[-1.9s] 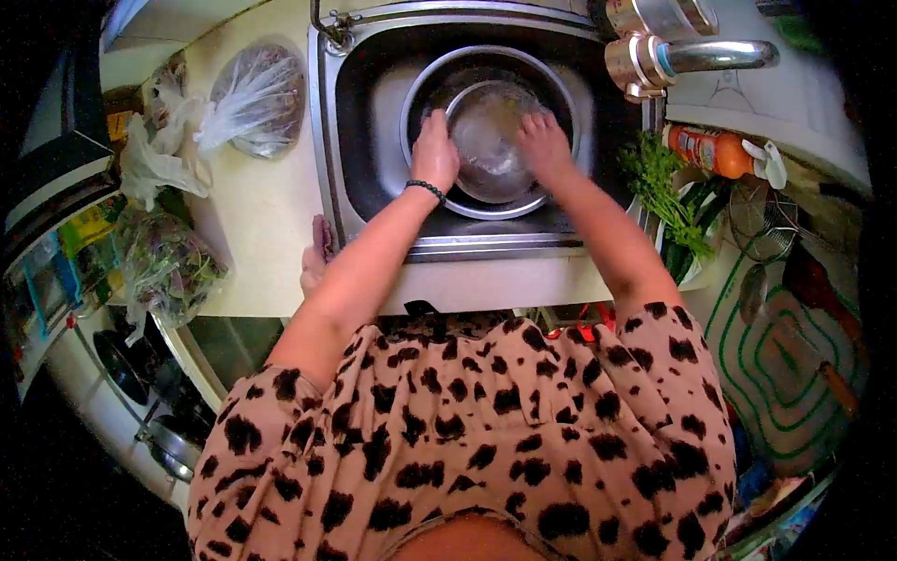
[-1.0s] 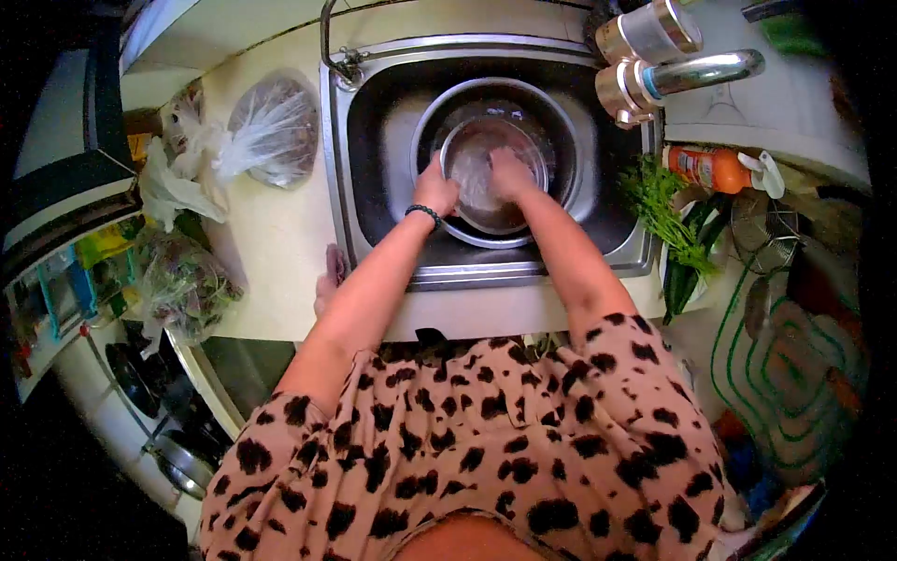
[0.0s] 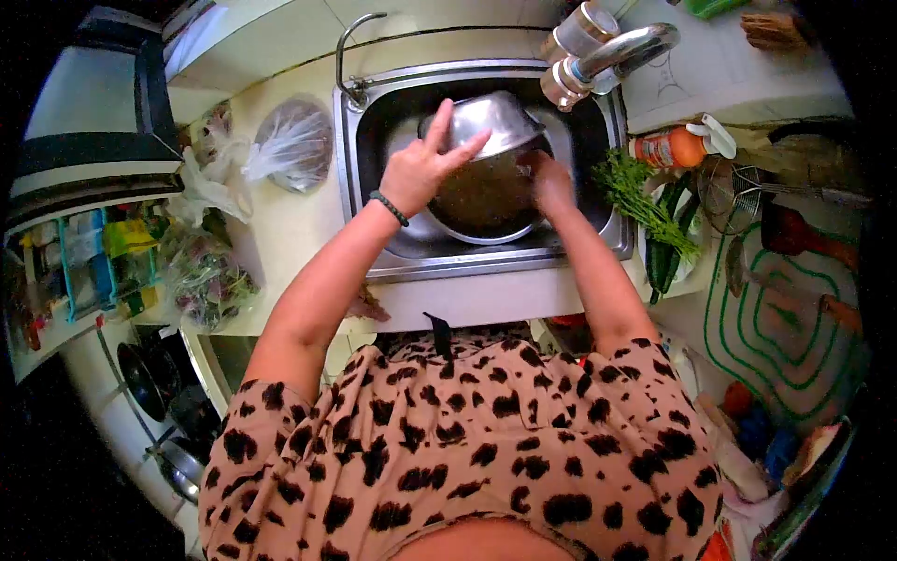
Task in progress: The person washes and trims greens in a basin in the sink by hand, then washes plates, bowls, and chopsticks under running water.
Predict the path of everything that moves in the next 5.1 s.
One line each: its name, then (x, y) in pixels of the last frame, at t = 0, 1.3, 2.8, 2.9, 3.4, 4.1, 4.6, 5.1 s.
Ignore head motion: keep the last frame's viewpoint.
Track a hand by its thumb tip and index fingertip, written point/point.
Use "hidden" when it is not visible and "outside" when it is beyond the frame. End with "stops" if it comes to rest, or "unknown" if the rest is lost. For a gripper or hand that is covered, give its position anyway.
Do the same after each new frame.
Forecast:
small stainless steel bowl: (485, 126) (358, 171) (474, 133) (479, 129) (488, 117) (492, 112) (516, 136) (499, 152)
large stainless steel basin: (484, 180) (501, 142) (500, 169) stops
left hand: (440, 153)/(488, 135) (336, 223)/(320, 197) (448, 161)/(421, 131) (451, 158)/(424, 124) (464, 161)/(433, 115) (471, 169)/(427, 125) (477, 145)/(476, 155) (471, 183)/(456, 158)
right hand: (535, 173)/(528, 160) (499, 119)/(494, 117) (578, 66)/(571, 70) (585, 68)/(572, 74) (476, 158)/(506, 154) (489, 149)/(504, 142) (557, 115)/(563, 121) (529, 153)/(543, 154)

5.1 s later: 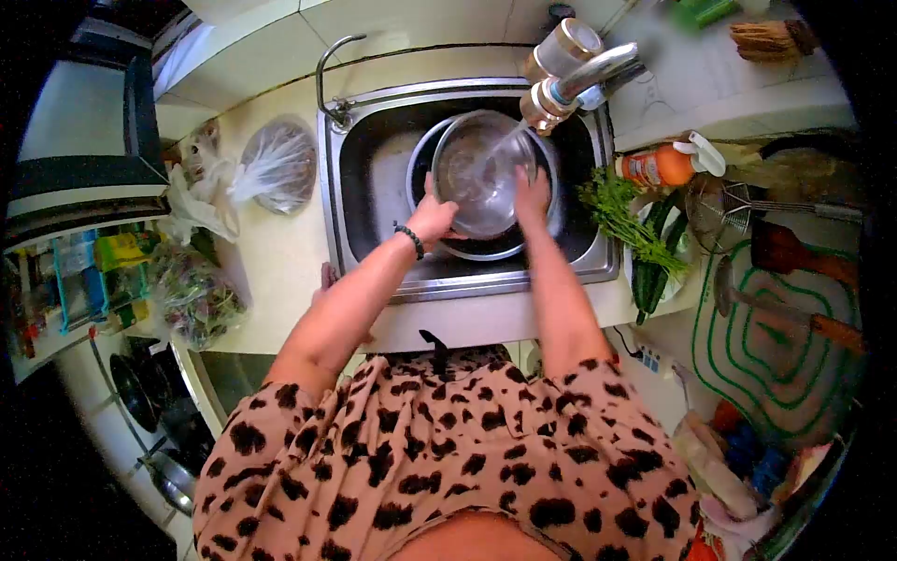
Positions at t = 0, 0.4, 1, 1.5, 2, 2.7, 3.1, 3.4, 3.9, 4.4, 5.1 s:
small stainless steel bowl: (484, 173) (471, 155) (506, 173) (452, 163) (455, 188) (409, 157) (365, 155) (314, 169) (292, 185) (320, 166) (404, 220)
large stainless steel basin: (482, 189) (482, 189) (482, 189) (482, 189) (482, 189) (484, 182) (484, 176) (469, 189) (426, 198) (441, 188) (445, 193)
left hand: (455, 205)/(440, 180) (449, 205)/(420, 167) (473, 169)/(471, 164) (441, 204)/(426, 185) (433, 228)/(426, 210) (383, 203)/(355, 157) (333, 227)/(293, 185) (290, 244)/(255, 202) (280, 245)/(235, 203) (298, 233)/(272, 195) (346, 233)/(332, 191)
right hand: (514, 173)/(529, 173) (495, 162)/(512, 162) (542, 150)/(545, 143) (567, 126)/(584, 103) (471, 203)/(500, 181) (532, 199)/(557, 191) (542, 188)/(543, 191) (533, 165)/(539, 164) (419, 125)/(424, 120) (471, 137)/(474, 132) (502, 178)/(486, 167)

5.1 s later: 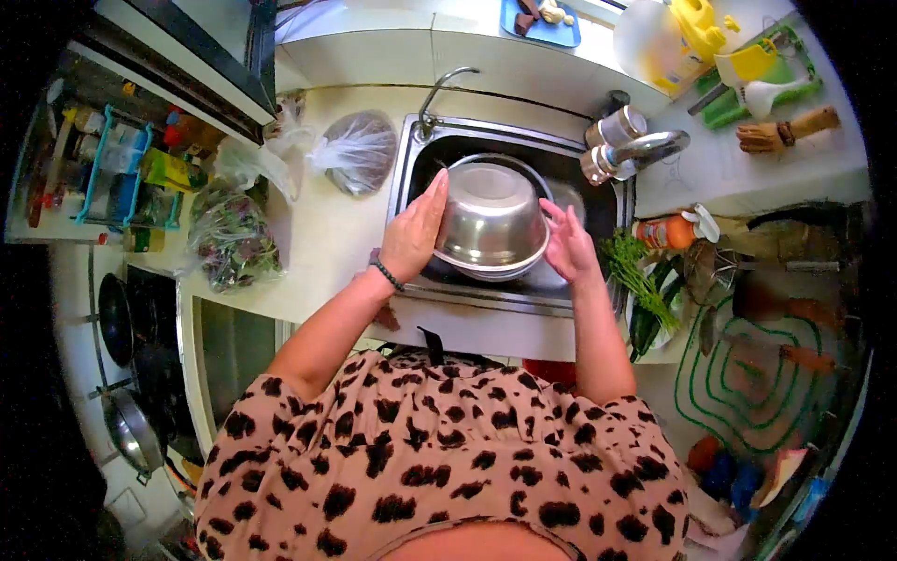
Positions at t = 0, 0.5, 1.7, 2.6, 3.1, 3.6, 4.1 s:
small stainless steel bowl: (489, 215) (506, 238) (541, 214) (546, 226) (549, 221) (551, 215) (547, 203)
left hand: (434, 214)/(445, 174) (444, 232)/(445, 202) (514, 178)/(532, 184) (520, 177)/(535, 186) (524, 174)/(539, 183) (530, 171)/(543, 182) (515, 172)/(531, 180)
right hand: (555, 210)/(543, 200) (554, 222)/(543, 215) (563, 189)/(563, 175) (564, 186)/(562, 176) (570, 185)/(571, 170) (567, 180)/(558, 172) (569, 186)/(574, 181)

